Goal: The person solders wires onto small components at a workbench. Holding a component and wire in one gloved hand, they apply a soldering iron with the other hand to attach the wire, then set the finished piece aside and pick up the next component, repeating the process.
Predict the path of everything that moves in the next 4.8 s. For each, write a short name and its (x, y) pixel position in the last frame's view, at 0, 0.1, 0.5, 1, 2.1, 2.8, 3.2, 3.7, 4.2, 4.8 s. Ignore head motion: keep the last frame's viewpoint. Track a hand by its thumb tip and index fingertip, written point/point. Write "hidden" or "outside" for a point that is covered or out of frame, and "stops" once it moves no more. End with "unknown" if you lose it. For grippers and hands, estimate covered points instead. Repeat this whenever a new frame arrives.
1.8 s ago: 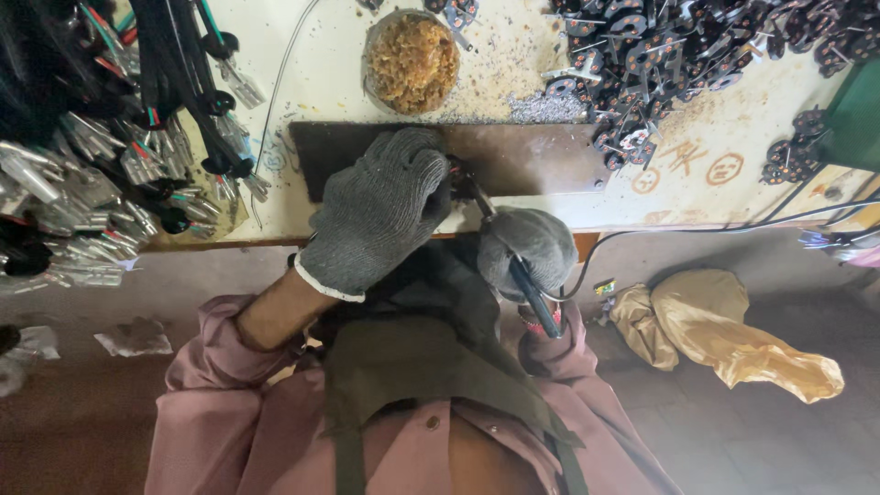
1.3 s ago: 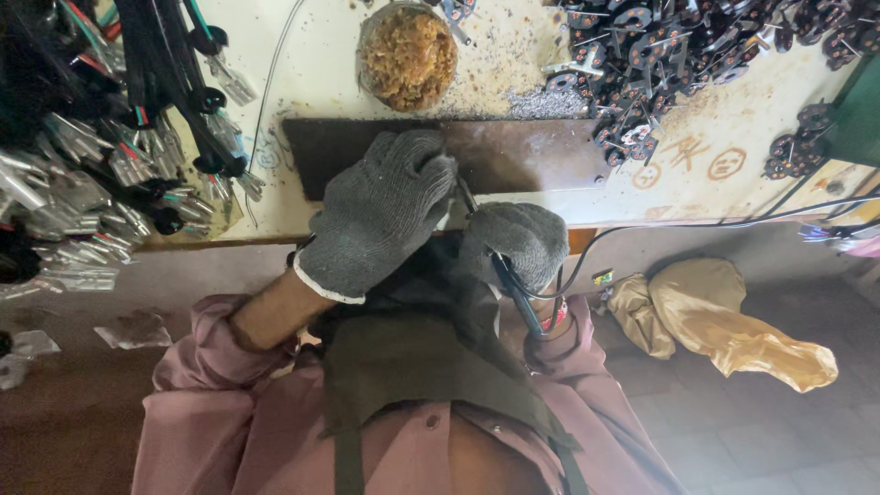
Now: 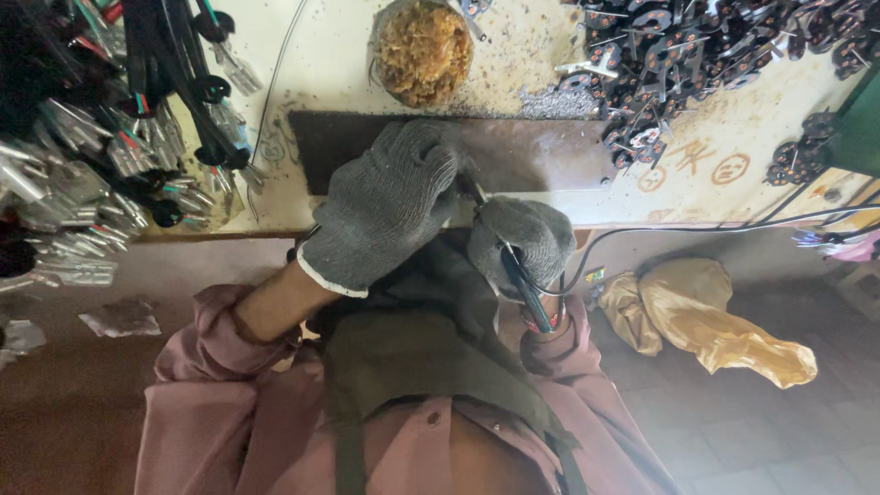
soldering iron with dark blue handle: (509, 256) (507, 268) (527, 240) (560, 235) (550, 142) (647, 189) (545, 180) (635, 220) (641, 202) (631, 204)
black cable with colored wire ends: (293, 253) hidden hidden hidden hidden (313, 214) (331, 190) (501, 177) hidden hidden
small black switch component: hidden hidden (475, 140) hidden (448, 124) (501, 122) (542, 147) (599, 183) hidden hidden
left hand: (451, 201)/(445, 167) (446, 212)/(436, 186) (467, 159)/(458, 139) (464, 185)/(463, 154) (437, 147)/(428, 129) (483, 148)/(480, 124) (508, 134)/(504, 104) (461, 187)/(481, 119) outside outside
right hand: (476, 227)/(485, 218) (475, 241)/(483, 233) (487, 214)/(502, 199) (541, 216)/(546, 194) (502, 83)/(565, 39) (598, 147)/(630, 116) (518, 161)/(518, 141) (622, 186)/(609, 187) (627, 147)/(602, 155) (618, 157)/(627, 139)

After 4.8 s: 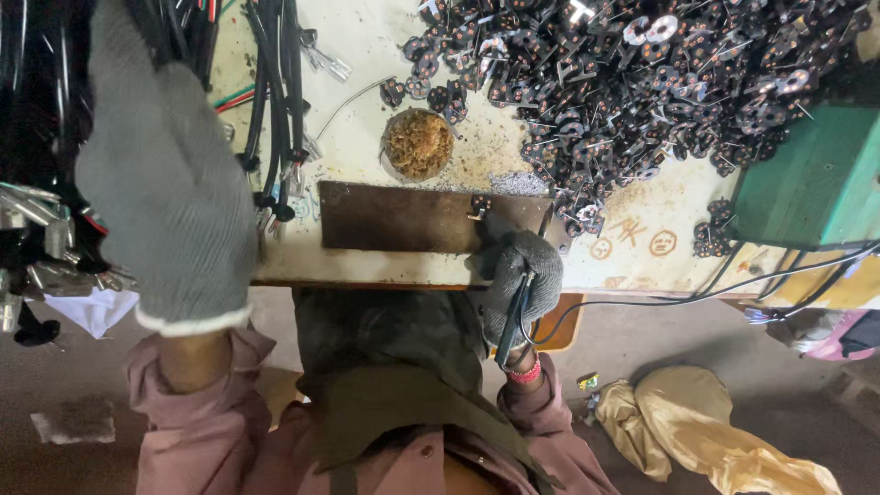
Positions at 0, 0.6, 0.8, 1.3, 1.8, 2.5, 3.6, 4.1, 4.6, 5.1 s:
soldering iron with dark blue handle: (525, 282) (480, 292) (561, 320) (512, 284) (469, 295) (511, 288) (492, 254) (458, 269) (488, 307) (480, 297)
black cable with colored wire ends: hidden (290, 309) (426, 240) (434, 258) (421, 242) (441, 278) (398, 219) (403, 225) (270, 278) (271, 275)
small black switch component: (480, 206) (480, 206) (480, 206) (480, 206) (480, 206) (480, 206) (459, 218) (419, 226) (419, 215) (418, 213)
left hand: (197, 98)/(158, 73) (426, 281)/(418, 265) (408, 253)/(405, 245) (417, 265)/(419, 251) (408, 258)/(411, 245) (428, 277)/(432, 265) (389, 224)/(385, 218) (397, 234)/(388, 221) (401, 234)/(398, 218) (404, 236)/(400, 216)
right hand: (512, 250)/(518, 240) (472, 254)/(470, 254) (519, 285)/(508, 264) (459, 270)/(499, 242) (435, 273)/(452, 247) (461, 275)/(501, 248) (452, 227)/(477, 216) (413, 247)/(441, 233) (462, 279)/(464, 266) (450, 283)/(456, 264)

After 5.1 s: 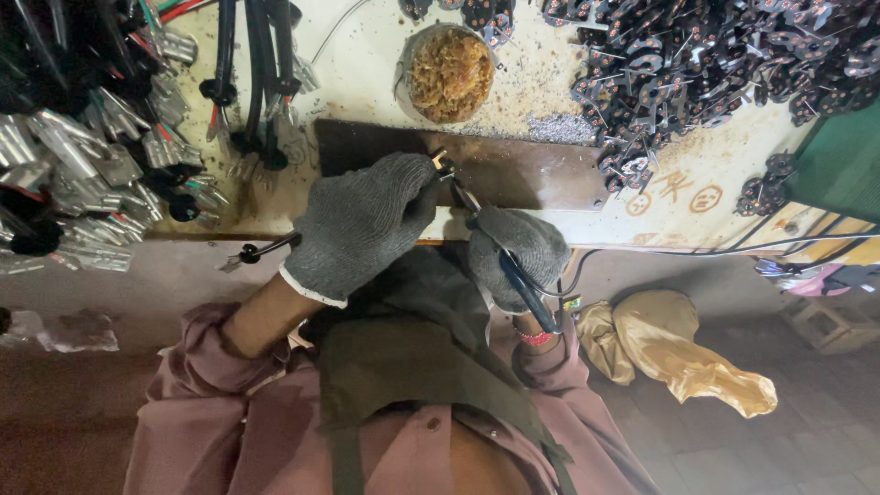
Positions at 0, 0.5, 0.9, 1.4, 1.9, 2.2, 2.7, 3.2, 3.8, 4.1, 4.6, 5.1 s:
soldering iron with dark blue handle: (506, 260) (500, 261) (504, 259) (507, 256) (509, 252) (503, 251) (519, 247) (566, 266) (538, 256) (506, 271) (520, 254) (538, 245)
black cable with colored wire ends: (279, 243) (284, 237) (287, 241) (286, 235) (286, 236) (286, 236) (287, 231) (306, 233) (309, 231) (322, 247) (468, 208) (472, 209)
small black switch component: (444, 166) (446, 160) (447, 162) (449, 162) (447, 160) (448, 159) (449, 159) (471, 178) (470, 172) (473, 173) (470, 174) (476, 166)
left hand: (430, 197)/(427, 173) (438, 185)/(430, 185) (440, 194)/(439, 174) (440, 188)/(443, 168) (440, 186)/(434, 174) (440, 187)/(434, 177) (443, 187)/(441, 167) (464, 203)/(464, 194) (464, 185)/(451, 183) (469, 186)/(461, 182) (454, 225)/(467, 202) (459, 223)/(456, 205)
right hand: (473, 243)/(482, 223) (466, 239)/(479, 221) (475, 259)/(483, 237) (477, 241)/(487, 222) (469, 241)/(482, 221) (467, 236)/(478, 216) (479, 233)/(491, 218) (528, 244)/(532, 239) (502, 210)/(511, 222) (500, 245)/(483, 228) (489, 244)/(518, 214) (477, 213)/(514, 199)

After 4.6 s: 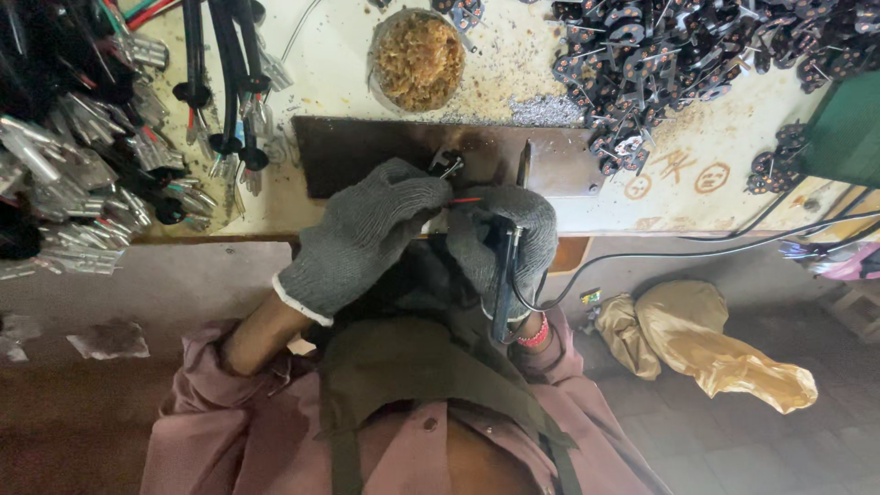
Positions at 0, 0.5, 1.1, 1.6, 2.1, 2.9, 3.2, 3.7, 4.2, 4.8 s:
soldering iron with dark blue handle: (512, 245) (527, 234) (535, 219) (537, 224) (550, 221) (508, 223) (506, 219) (499, 215) (535, 253) (503, 253)
black cable with colored wire ends: (451, 199) (454, 199) (450, 188) (459, 195) outside (434, 177) (440, 183) (279, 227) (278, 233) (280, 225)
small black switch component: (448, 164) (455, 155) (449, 145) (456, 169) outside (445, 160) (444, 159) (449, 158) (444, 167) (444, 165)
left hand: (431, 216)/(442, 191) (438, 214)/(434, 195) (438, 200)/(432, 183) (446, 211)/(442, 196) (391, 45)/(377, 39) (430, 207)/(426, 191) (432, 189)/(430, 170) (435, 178)/(428, 167) stops
right hand: (479, 236)/(508, 203) (464, 204)/(499, 188) (484, 199)/(521, 168) (475, 206)/(526, 176) (498, 188)/(528, 179) (455, 195)/(491, 170) (470, 184)/(485, 163) (456, 192)/(470, 159) (484, 235)/(487, 212) (468, 234)/(482, 221)

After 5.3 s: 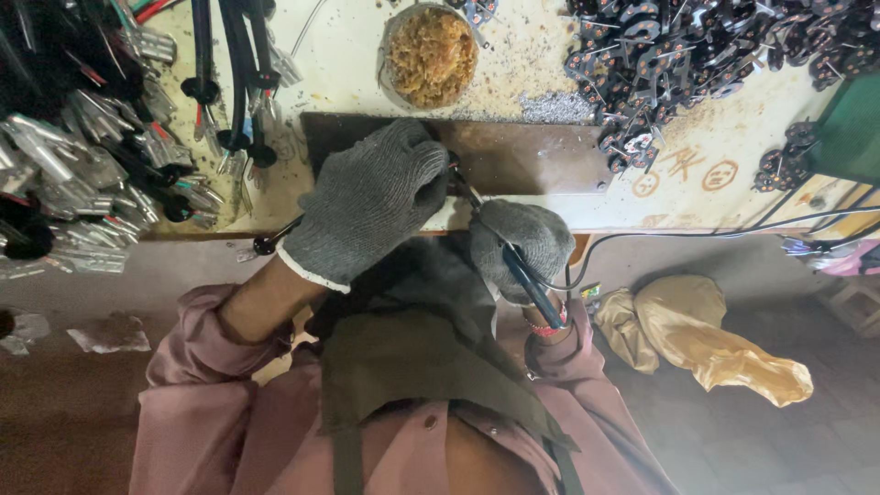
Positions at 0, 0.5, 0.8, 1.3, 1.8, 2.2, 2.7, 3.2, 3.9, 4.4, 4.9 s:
soldering iron with dark blue handle: (509, 253) (499, 247) (501, 249) (507, 249) (530, 246) (594, 219) (573, 253) (533, 218) (510, 222) (582, 231) (539, 246)
black cable with colored wire ends: (287, 231) (285, 223) (285, 224) (290, 221) (291, 228) (293, 228) (271, 250) (267, 235) (295, 225) (438, 183) outside
small black switch component: (452, 162) (455, 162) (457, 162) (460, 162) (457, 159) (456, 160) (429, 167) (429, 154) (471, 154) (504, 155) hidden
left hand: (441, 180)/(435, 163) (443, 179)/(434, 160) (443, 182)/(436, 161) (447, 172)/(432, 165) (443, 176)/(433, 170) (444, 177)/(438, 171) (420, 172)/(406, 172) (416, 174)/(408, 166) (451, 184)/(444, 168) (414, 199)/(402, 164) (279, 82)/(218, 20)
right hand: (482, 242)/(488, 219) (466, 236)/(476, 216) (468, 227)/(473, 218) (476, 220)/(483, 212) (489, 233)/(504, 221) (576, 147)/(585, 152) (528, 193)/(547, 177) (505, 171)/(516, 142) (475, 212)/(471, 196) (545, 195)/(530, 199) (531, 200)/(523, 181)

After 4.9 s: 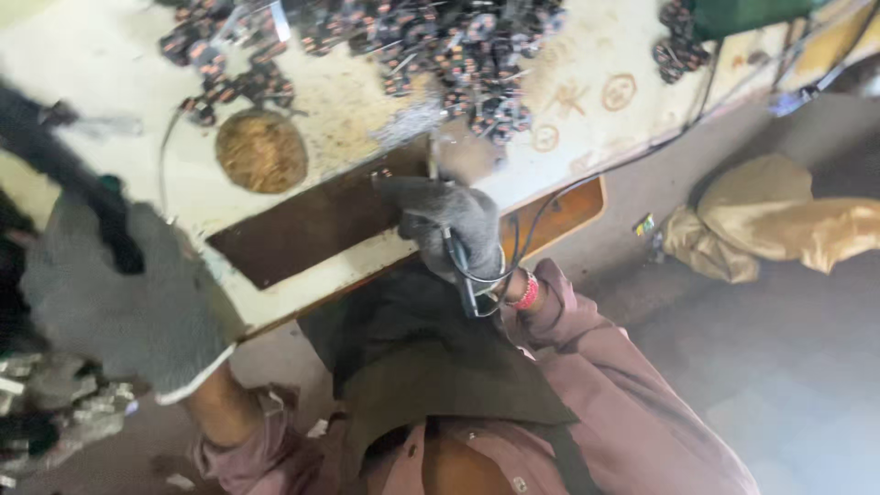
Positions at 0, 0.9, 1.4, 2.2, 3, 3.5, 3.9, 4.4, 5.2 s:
soldering iron with dark blue handle: (451, 241) (394, 291) (420, 242) (427, 246) (423, 241) (450, 249) (452, 240) (424, 257) (448, 222)
black cable with colored wire ends: hidden hidden (328, 242) (343, 260) (338, 254) (360, 261) (350, 247) (327, 258) (363, 232)
left hand: (159, 224)/(90, 206) (314, 300)/(306, 293) (316, 267)/(311, 255) (327, 285)/(316, 265) (328, 273)/(321, 261) (341, 288)/(324, 265) (347, 287)/(333, 259) (328, 277)/(319, 267) (352, 256)/(351, 250)
right hand: (423, 204)/(406, 193) (340, 300)/(340, 285) (368, 247)/(376, 212) (368, 266)/(370, 225) (375, 269)/(387, 217) (381, 263)/(386, 241) (398, 247)/(410, 208) (370, 266)/(378, 228) (385, 228)/(405, 193)

